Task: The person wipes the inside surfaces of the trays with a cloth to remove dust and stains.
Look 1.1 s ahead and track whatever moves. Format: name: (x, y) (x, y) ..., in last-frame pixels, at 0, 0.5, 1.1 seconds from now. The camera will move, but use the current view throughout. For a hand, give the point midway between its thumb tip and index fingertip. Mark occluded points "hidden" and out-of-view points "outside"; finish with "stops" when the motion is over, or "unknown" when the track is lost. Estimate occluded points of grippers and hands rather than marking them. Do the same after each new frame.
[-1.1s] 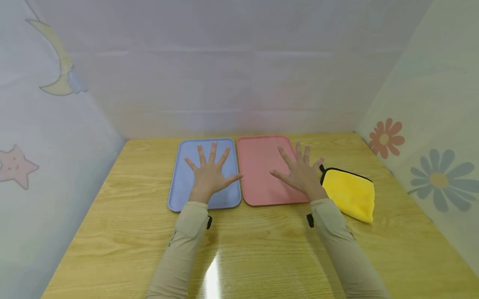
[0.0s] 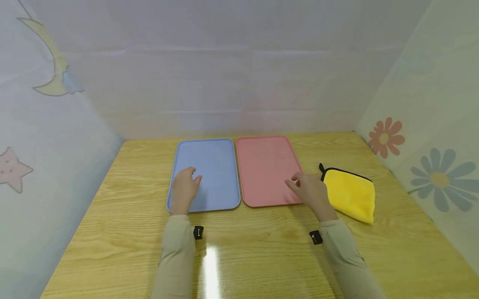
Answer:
left hand: (202, 174) (185, 180) (172, 186)

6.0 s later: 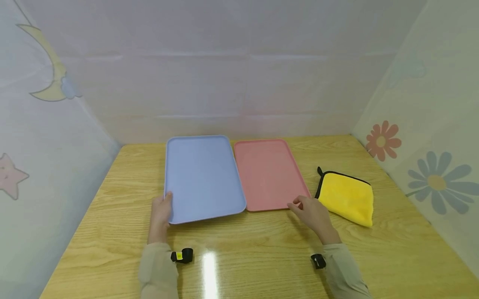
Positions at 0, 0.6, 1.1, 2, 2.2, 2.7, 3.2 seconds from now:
blue plastic tray: (203, 178) (217, 177) (229, 177) (235, 177) (235, 178) (237, 179) (237, 181)
left hand: (175, 197) (189, 201) (200, 202) (205, 202) stops
right hand: (297, 206) (298, 207) (307, 207) (374, 206) (372, 210) stops

